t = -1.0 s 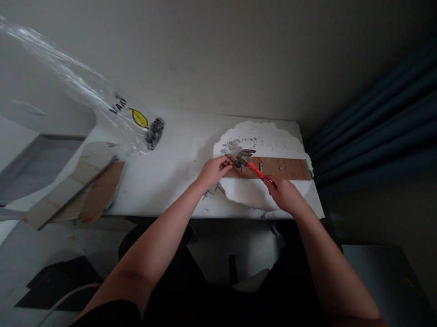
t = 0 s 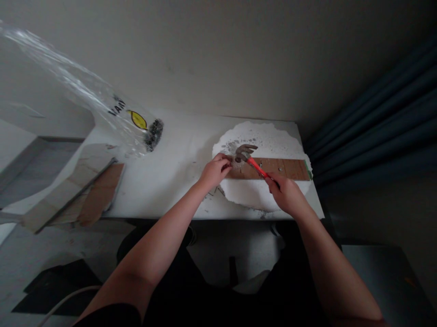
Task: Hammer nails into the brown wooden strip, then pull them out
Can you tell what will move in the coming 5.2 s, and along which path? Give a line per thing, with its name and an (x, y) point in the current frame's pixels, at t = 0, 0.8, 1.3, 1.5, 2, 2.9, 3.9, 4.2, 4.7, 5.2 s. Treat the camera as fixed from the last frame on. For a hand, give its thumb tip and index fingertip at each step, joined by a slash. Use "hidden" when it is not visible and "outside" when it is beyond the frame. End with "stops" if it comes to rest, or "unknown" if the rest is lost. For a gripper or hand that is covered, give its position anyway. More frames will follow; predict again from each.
claw hammer with red handle: (253, 163) (249, 162) (251, 160) (252, 159) (251, 159) (247, 165) (249, 163) (250, 162) (245, 169) (247, 165)
left hand: (231, 168)/(231, 168) (231, 168)/(231, 169) (231, 168)/(230, 169) (230, 168)/(231, 169) (231, 168)/(231, 169) (231, 168)/(230, 170) (230, 169)/(230, 170) (231, 169)/(230, 171) (215, 164)/(220, 158) (208, 163)/(214, 157)
right hand: (267, 179)/(263, 181) (264, 179)/(260, 183) (263, 178)/(260, 185) (264, 178)/(260, 182) (265, 177)/(261, 181) (263, 179)/(260, 182) (263, 179)/(259, 182) (263, 179)/(260, 180) (259, 182)/(256, 184) (258, 182)/(256, 181)

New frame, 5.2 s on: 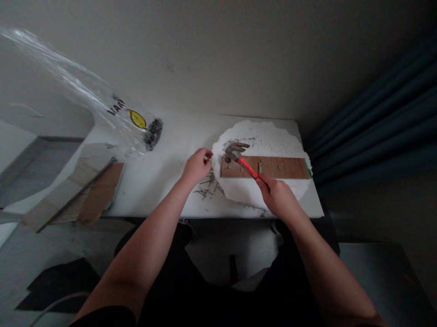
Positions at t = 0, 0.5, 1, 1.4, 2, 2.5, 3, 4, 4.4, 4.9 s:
claw hammer with red handle: (245, 164) (248, 165) (262, 164) stops
left hand: (207, 163)/(212, 157) (205, 162)/(209, 158) (208, 176)/(207, 176) (209, 177)/(208, 175) (231, 166)/(230, 162) stops
right hand: (256, 181)/(255, 180) (260, 180)/(257, 180) (271, 177)/(269, 177) stops

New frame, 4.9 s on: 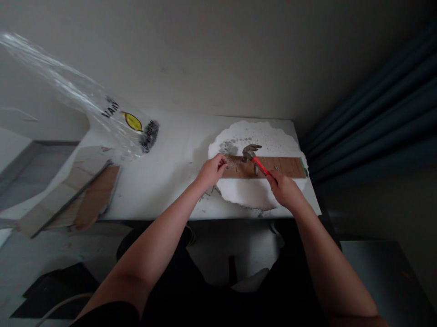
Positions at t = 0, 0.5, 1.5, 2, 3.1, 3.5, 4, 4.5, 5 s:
claw hammer with red handle: (258, 163) (258, 162) (243, 160) stops
left hand: (227, 166)/(228, 165) (227, 166)/(228, 165) (227, 168)/(224, 153) (227, 168)/(225, 154) stops
right hand: (268, 176)/(265, 177) (267, 176)/(265, 177) (259, 177)/(255, 174) (259, 179)/(256, 177) (260, 180)/(257, 177) stops

